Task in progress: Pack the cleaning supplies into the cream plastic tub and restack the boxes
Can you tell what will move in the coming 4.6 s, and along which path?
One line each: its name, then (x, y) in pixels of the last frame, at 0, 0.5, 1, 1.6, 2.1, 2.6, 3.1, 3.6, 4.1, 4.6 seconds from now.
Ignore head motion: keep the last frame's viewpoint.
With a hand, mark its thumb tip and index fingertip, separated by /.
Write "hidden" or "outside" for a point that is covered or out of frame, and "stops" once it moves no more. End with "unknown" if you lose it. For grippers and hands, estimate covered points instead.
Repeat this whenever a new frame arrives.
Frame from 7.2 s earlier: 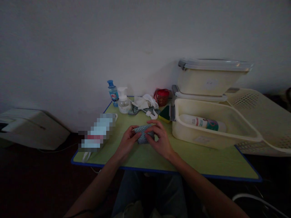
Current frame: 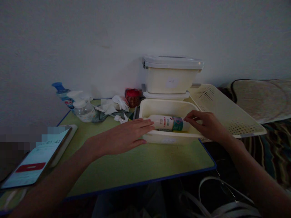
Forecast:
translucent latex glove: (107, 107) (107, 107) (107, 107) (105, 106) (109, 109) (98, 80) (108, 140) (102, 149) stops
crumpled latex glove: (121, 118) (121, 118) (121, 118) (121, 118) (120, 119) (105, 118) stops
white cloth: (120, 102) (120, 102) (120, 102) (120, 102) (120, 102) (120, 102) (120, 102) (120, 103) (118, 83) (116, 111)
left hand: (146, 141)/(157, 131) (109, 112)/(111, 106) (110, 120)/(113, 116) (91, 110)/(93, 100) (111, 125)/(112, 121) (88, 51)/(76, 50) (98, 133)/(91, 136) (111, 106)/(113, 105) (104, 67)/(108, 72) (100, 91)/(99, 85)
right hand: (186, 119)/(186, 122) (130, 153)/(127, 154) (114, 142)/(112, 143) (119, 138)/(115, 132) (119, 138)/(113, 131) (119, 138)/(115, 131) (108, 140)/(106, 134) (117, 152)/(112, 150) stops

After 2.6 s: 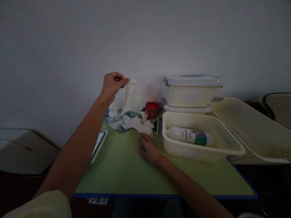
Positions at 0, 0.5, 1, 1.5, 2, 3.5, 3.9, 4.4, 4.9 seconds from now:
translucent latex glove: (132, 97) (134, 147) (127, 155) (128, 155) (127, 156) (130, 153) (131, 150) (134, 149) (126, 158)
crumpled latex glove: (139, 125) (139, 125) (139, 125) (139, 125) (139, 125) (125, 137) (120, 136) (115, 141) (115, 141)
white cloth: (143, 116) (143, 116) (141, 115) (142, 98) (135, 121) stops
left hand: (130, 78)/(123, 78) (127, 140)/(121, 142) (137, 117)/(138, 117) (135, 87)/(137, 90) (129, 104)/(129, 100) (124, 134)/(121, 132) (119, 144)/(119, 139) (126, 151)/(124, 150) (111, 168)/(113, 160)
right hand: (142, 147)/(138, 140) (135, 147)/(133, 142) (139, 160)/(135, 158) (139, 161)/(136, 158) (139, 160)/(136, 158) (137, 154)/(137, 153) (139, 147)/(136, 143) (145, 140)/(141, 135) (149, 144)/(141, 134)

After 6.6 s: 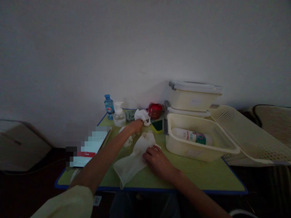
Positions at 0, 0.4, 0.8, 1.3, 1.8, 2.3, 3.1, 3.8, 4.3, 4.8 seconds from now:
translucent latex glove: (135, 159) (136, 158) (137, 157) (138, 145) (142, 147) (141, 161) (139, 156) stops
left hand: (147, 128)/(146, 124) (146, 134)/(144, 133) (140, 132)/(145, 132) (136, 181)/(146, 160) (155, 190)/(156, 160) (144, 145)/(143, 139) (139, 130)/(139, 124) (133, 137)/(133, 126) (129, 142)/(135, 127) (124, 132)/(132, 124)
right hand: (148, 158)/(145, 160) (156, 157)/(150, 156) (161, 156)/(152, 154) (152, 156)/(145, 151) (159, 150)/(151, 146) (148, 145)/(142, 143) (147, 149)/(143, 149) stops

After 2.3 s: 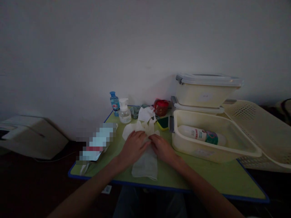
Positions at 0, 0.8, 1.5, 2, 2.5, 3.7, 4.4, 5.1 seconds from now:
translucent latex glove: (145, 157) (144, 153) (144, 152) (144, 153) (145, 151) (144, 152) (145, 155) (146, 156)
left hand: (148, 142)/(148, 136) (144, 127)/(144, 121) (138, 134)/(138, 123) (134, 138)/(140, 124) (129, 128)/(137, 121) (145, 127)/(145, 118) (154, 134)/(153, 127) (155, 143)/(159, 139)
right hand: (153, 143)/(147, 140) (152, 146)/(148, 146) (152, 146)/(148, 146) (151, 148)/(148, 146) (150, 148)/(149, 146) (150, 147)/(148, 145) (152, 146)/(151, 148) (154, 180)/(154, 172)

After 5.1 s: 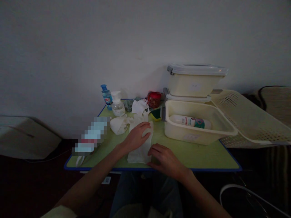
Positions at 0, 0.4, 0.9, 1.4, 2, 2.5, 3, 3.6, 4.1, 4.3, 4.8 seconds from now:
translucent latex glove: (140, 144) (141, 136) (142, 134) (142, 135) (142, 138) (142, 140) (142, 141) (143, 143) (143, 144) stops
left hand: (148, 132)/(152, 128) (138, 160)/(141, 152) (133, 153)/(137, 151) (133, 159)/(140, 161) (134, 164)/(136, 164) (135, 169)/(137, 169) (135, 170)/(138, 170) (135, 170)/(135, 174) (135, 171)/(135, 174) (134, 171)/(135, 174) (133, 171)/(135, 170)
right hand: (148, 164)/(148, 157) (153, 157)/(150, 159) (161, 154)/(155, 155) (161, 158)/(153, 158) (156, 162)/(154, 163) (156, 166)/(154, 164) (156, 170)/(154, 169) (157, 169)/(154, 171) (156, 170)/(153, 171) (156, 170)/(153, 172) (159, 165)/(155, 163)

